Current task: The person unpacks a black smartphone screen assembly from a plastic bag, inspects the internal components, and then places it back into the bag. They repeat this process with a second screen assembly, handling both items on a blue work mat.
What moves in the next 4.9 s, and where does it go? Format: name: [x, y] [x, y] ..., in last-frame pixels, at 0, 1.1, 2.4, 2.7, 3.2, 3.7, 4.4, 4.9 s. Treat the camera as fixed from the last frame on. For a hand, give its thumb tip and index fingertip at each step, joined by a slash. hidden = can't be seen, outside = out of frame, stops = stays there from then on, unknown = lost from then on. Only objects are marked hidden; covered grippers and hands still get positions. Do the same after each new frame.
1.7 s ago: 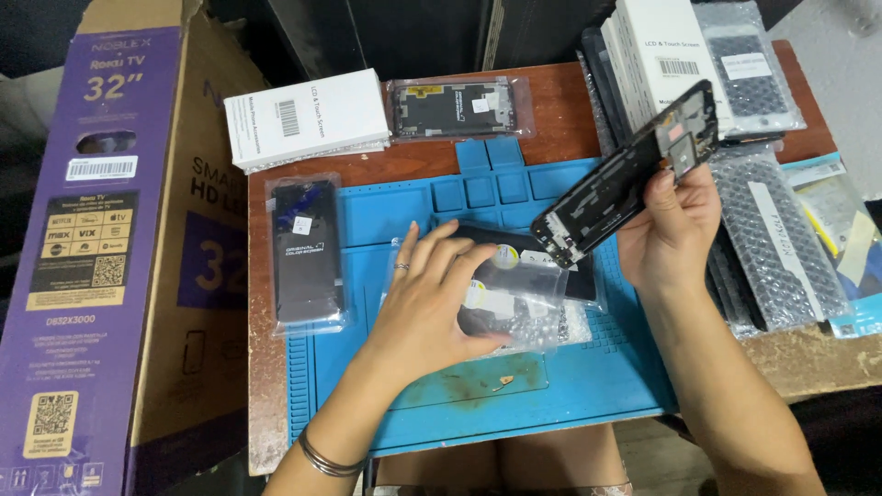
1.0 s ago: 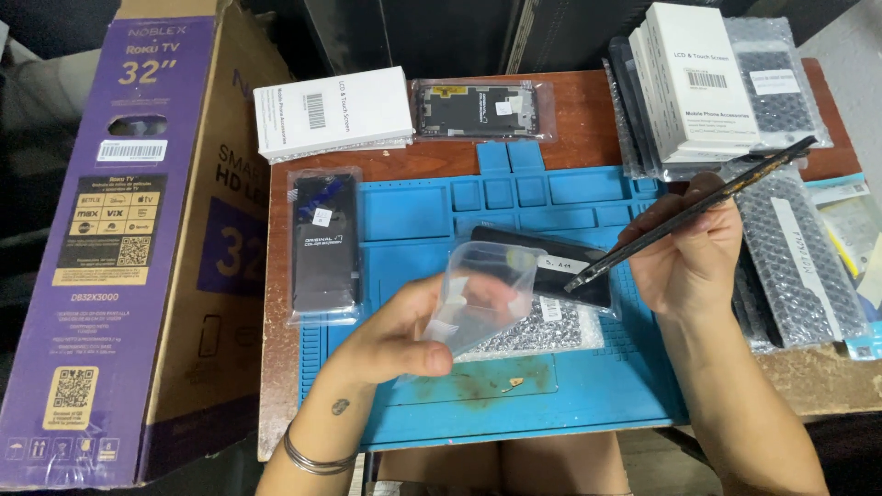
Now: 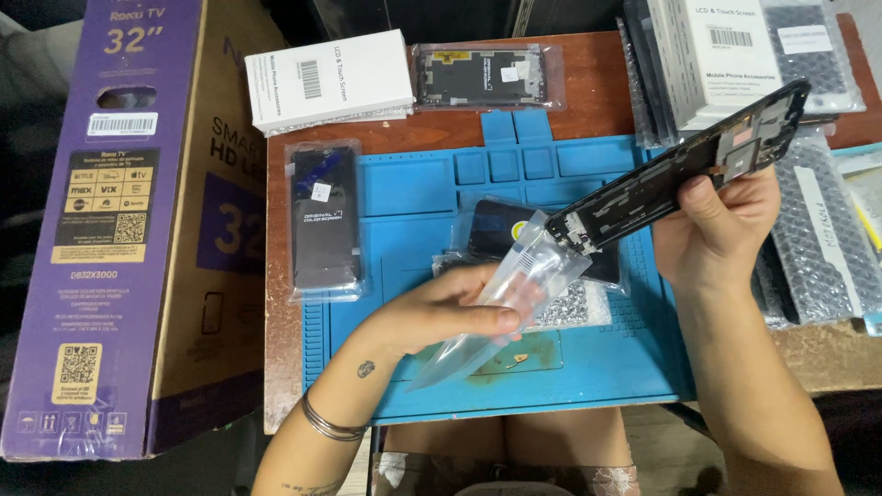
black smartphone screen assembly: [675, 174] [532, 248] hidden hidden hidden hidden hidden hidden
clear plastic bag with white label: [499, 303] [441, 246] [531, 227] [511, 222] [521, 216] [537, 236] [479, 357] [485, 127]
left hand: [514, 326]/[541, 299] [381, 251]/[496, 199] [434, 203]/[504, 225] [418, 193]/[491, 214] [429, 198]/[501, 219] [419, 199]/[480, 214] [444, 209]/[464, 233] [412, 201]/[488, 222]
right hand: [694, 184]/[724, 137] [580, 254]/[526, 260] [572, 248]/[592, 153] [539, 233]/[562, 138] [534, 211]/[561, 137] [540, 352]/[485, 277] [431, 402]/[327, 309] [462, 257]/[414, 117]

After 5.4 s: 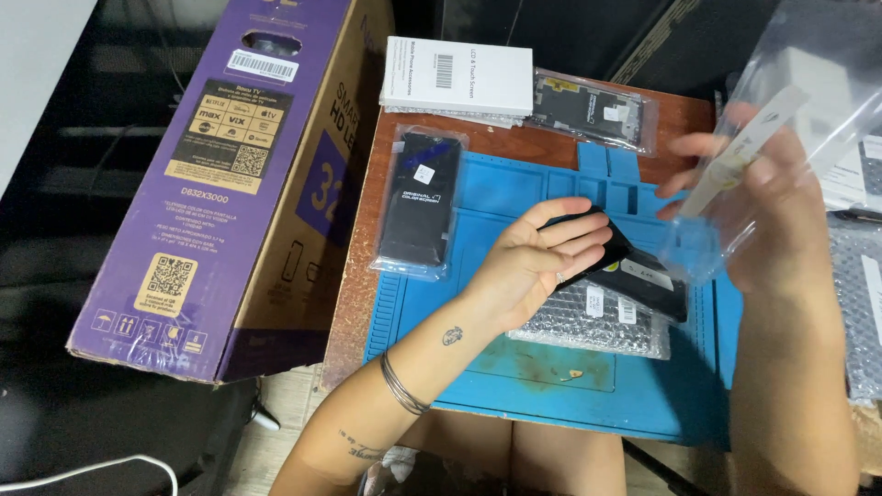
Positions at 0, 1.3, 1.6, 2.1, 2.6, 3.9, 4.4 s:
clear plastic bag with white label: [765, 138] [681, 240] stops
tiny black component: hidden hidden [593, 313] [610, 261] [629, 205] [669, 259] [673, 267]
left hand: [574, 262]/[586, 208] [642, 387]/[700, 284] [656, 352]/[688, 289] [624, 296]/[610, 314] [622, 183]/[627, 184] [659, 269]/[663, 262] [660, 275]/[672, 266]
right hand: [747, 169]/[728, 114] [646, 267]/[594, 240] [665, 269]/[613, 234] [713, 279]/[641, 236] [629, 229]/[647, 197] [675, 261]/[679, 262] [677, 277]/[684, 266]

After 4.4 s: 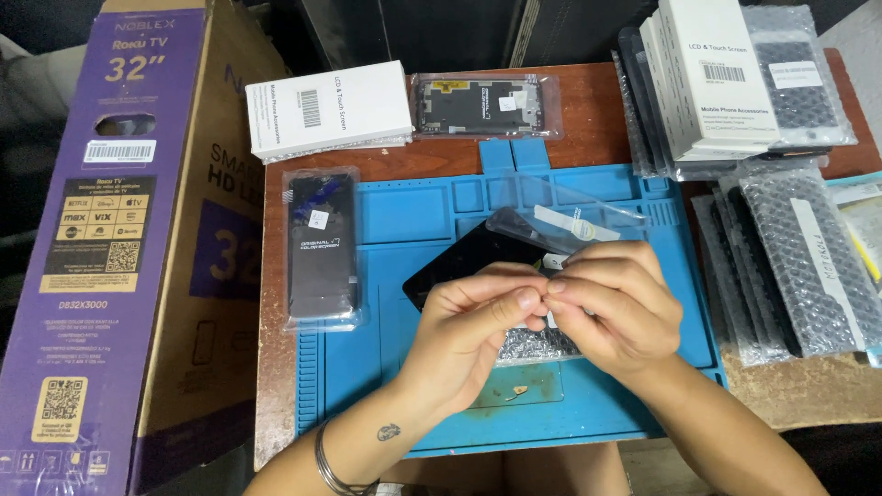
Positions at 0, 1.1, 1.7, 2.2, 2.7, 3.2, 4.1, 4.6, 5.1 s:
black smartphone screen assembly: [469, 265] [485, 255] [492, 254] [408, 203] [370, 196] [414, 214] [469, 259] [472, 303] [572, 361]
clear plastic bag with white label: [576, 220] [563, 254] [566, 212] [600, 191] [555, 222] [673, 202] [666, 195] [675, 200] [648, 199]
left hand: [531, 299]/[545, 284] [523, 270]/[505, 209] [490, 301]/[487, 203] [390, 227]/[393, 151] [385, 252]/[335, 157] [461, 271]/[343, 149] [491, 316]/[413, 202] [533, 361]/[443, 247] [611, 426]/[625, 443]
right hand: [549, 298]/[553, 285] [567, 247]/[566, 230] [557, 262]/[581, 167] [556, 233]/[655, 134] [531, 258]/[585, 167] [718, 248]/[663, 128] [732, 200]/[634, 142] [719, 219]/[638, 136] [739, 172]/[604, 163]

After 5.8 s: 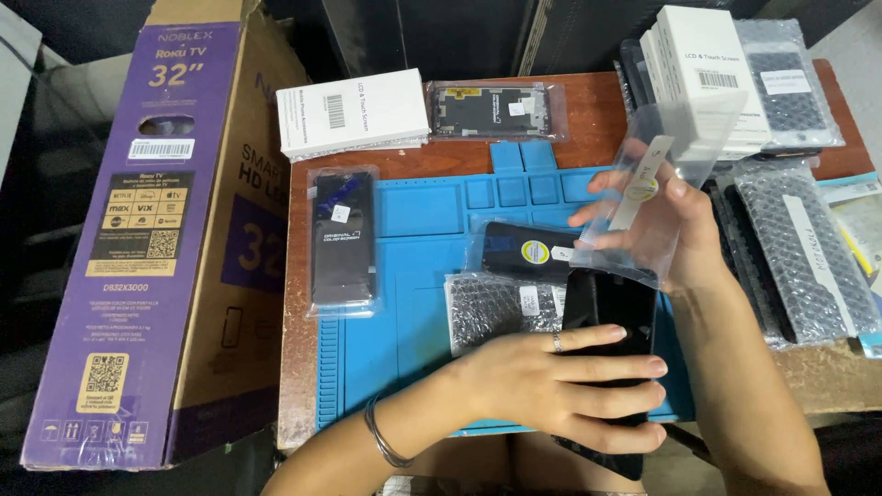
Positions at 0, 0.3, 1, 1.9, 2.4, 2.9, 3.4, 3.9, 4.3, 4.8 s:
black smartphone screen assembly: [606, 369] [597, 359] [574, 309] [549, 255] [537, 230] [497, 204] [514, 216] stops
clear plastic bag with white label: [652, 190] [629, 192] [558, 202] [598, 246] [626, 230] [611, 207] [628, 219] [634, 220] [627, 219] [622, 225]
left hand: [640, 414]/[656, 432] [636, 408]/[646, 415] [605, 339]/[628, 349] [565, 312]/[485, 251] [526, 246]/[490, 194] [479, 215]/[446, 174] [490, 226]/[459, 177] [487, 223]/[458, 179] stops
right hand: [669, 186]/[624, 148] [640, 197]/[591, 162] [579, 252]/[515, 227] [558, 276]/[585, 184] [579, 258]/[587, 169] [594, 244]/[607, 157] [577, 260]/[585, 168] [588, 256]/[578, 172] [616, 247]/[579, 172] [602, 263]/[578, 170]

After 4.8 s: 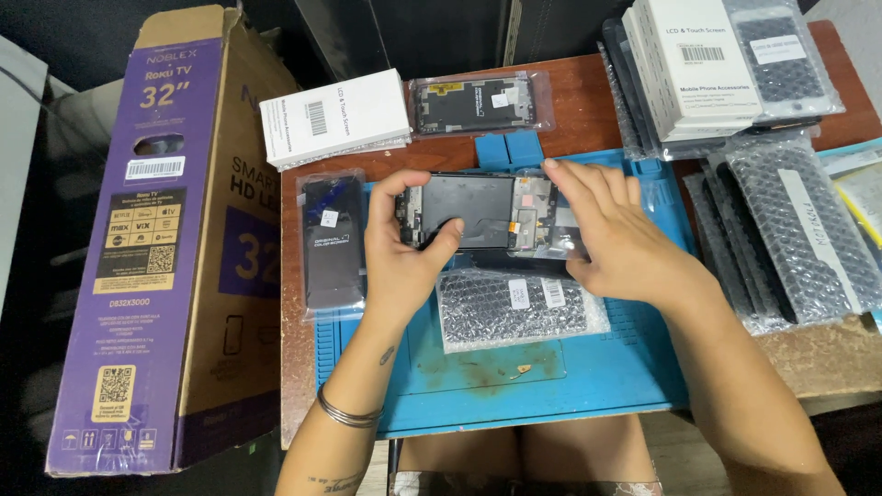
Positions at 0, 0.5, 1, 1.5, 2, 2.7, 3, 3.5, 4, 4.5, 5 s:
black smartphone screen assembly: [477, 214] [492, 228] [493, 231] [495, 235] [465, 193] [529, 263] [515, 276] [510, 272] [508, 269] [505, 264] [501, 264]
clear plastic bag with white label: [599, 218] [606, 229] [604, 228] [598, 221] [585, 141] [579, 124] [576, 131] [554, 143] [546, 138] [529, 131] [528, 134]
left hand: [454, 223]/[417, 180] [488, 237]/[433, 177] [496, 242]/[447, 184] [501, 241]/[457, 189] [446, 212]/[395, 186] [533, 281]/[513, 229] [535, 277]/[513, 234] [530, 275]/[506, 232] [522, 262]/[503, 228] [507, 249]/[496, 231] [501, 250]/[492, 226]
right hand: [585, 257]/[549, 165] [558, 273]/[527, 181] [529, 271]/[520, 180] [521, 270]/[516, 185] [511, 245]/[573, 167] [616, 178]/[586, 189] [591, 188]/[565, 193] [559, 208]/[548, 231] [553, 220]/[551, 252] [556, 209]/[563, 260] [556, 218]/[555, 261]

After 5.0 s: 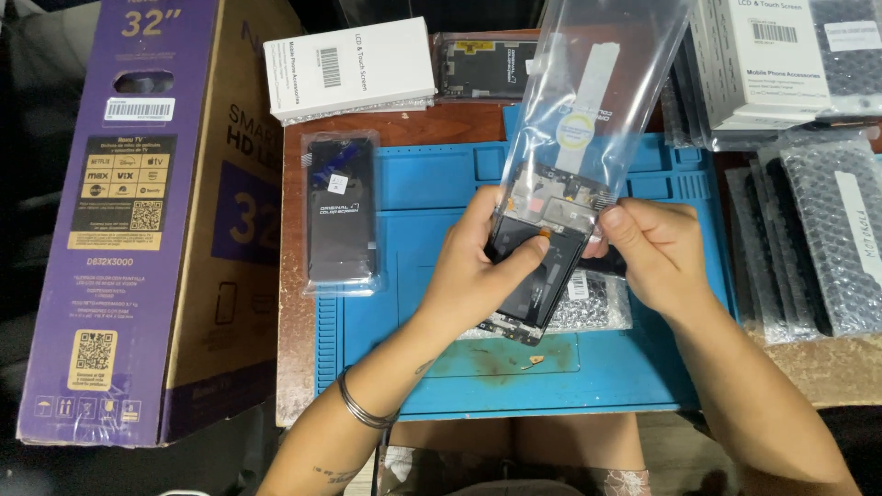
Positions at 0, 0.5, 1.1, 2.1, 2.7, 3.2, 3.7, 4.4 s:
black smartphone screen assembly: [540, 254] [535, 248] [545, 247] [560, 260] [553, 259] [549, 251] [550, 244] [531, 233]
clear plastic bag with white label: [588, 107] [578, 103] [594, 106] [635, 138] [637, 133] [614, 132] [605, 121] [549, 112]
left hand: [542, 239]/[534, 210] [537, 225]/[531, 208] [548, 236]/[525, 212] [561, 254]/[547, 200] [559, 252]/[544, 219] [552, 245]/[532, 202] [549, 237]/[522, 192] [532, 215]/[518, 223]
right hand: [606, 207]/[596, 254] [591, 229]/[585, 241] [603, 238]/[594, 246] [660, 170]/[636, 198] [648, 175]/[624, 187] [611, 187]/[616, 233] [579, 216]/[601, 222] [574, 203]/[580, 198]

